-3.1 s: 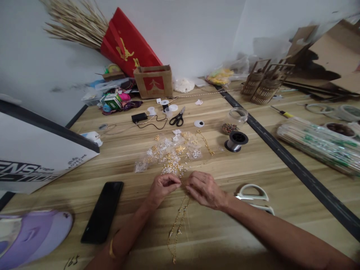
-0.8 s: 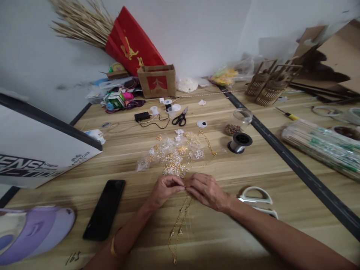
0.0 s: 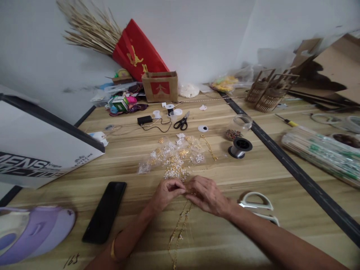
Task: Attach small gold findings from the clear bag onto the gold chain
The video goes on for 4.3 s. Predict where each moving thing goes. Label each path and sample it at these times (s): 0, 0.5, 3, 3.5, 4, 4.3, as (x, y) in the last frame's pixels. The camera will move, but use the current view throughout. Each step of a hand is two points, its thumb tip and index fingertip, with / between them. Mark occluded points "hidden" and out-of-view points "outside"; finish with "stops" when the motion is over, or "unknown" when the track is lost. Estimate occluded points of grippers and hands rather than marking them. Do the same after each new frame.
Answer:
gold chain necklace: (181, 221) (180, 222) (178, 224) (179, 223) (184, 212) (178, 222)
right hand: (188, 197)/(187, 192) (188, 197)/(190, 197) (190, 189)/(188, 192) stops

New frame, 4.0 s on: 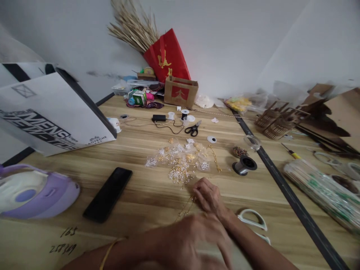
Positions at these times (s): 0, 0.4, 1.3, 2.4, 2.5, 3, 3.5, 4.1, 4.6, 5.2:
gold chain necklace: (186, 210) (179, 219) stops
right hand: (196, 190)/(194, 192) (197, 189)/(195, 191) (196, 189)/(194, 191) (196, 194)/(194, 194) (196, 195)/(194, 194) (194, 196)/(192, 194) stops

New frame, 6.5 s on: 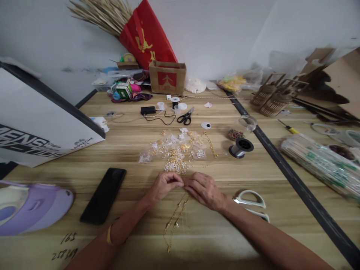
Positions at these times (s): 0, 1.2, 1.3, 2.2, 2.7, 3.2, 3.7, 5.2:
left hand: (185, 185)/(182, 185) (186, 185)/(183, 187) (185, 185)/(183, 187) (184, 184)/(183, 187) (182, 182)/(181, 185) (175, 174)/(175, 177) (180, 177)/(180, 180) (183, 184)/(181, 182)
right hand: (187, 188)/(184, 186) (186, 190)/(185, 186) (186, 189)/(185, 186) (186, 188)/(185, 187) (188, 186)/(186, 187) (189, 182)/(189, 185) (190, 179)/(190, 183) (190, 186)/(189, 186)

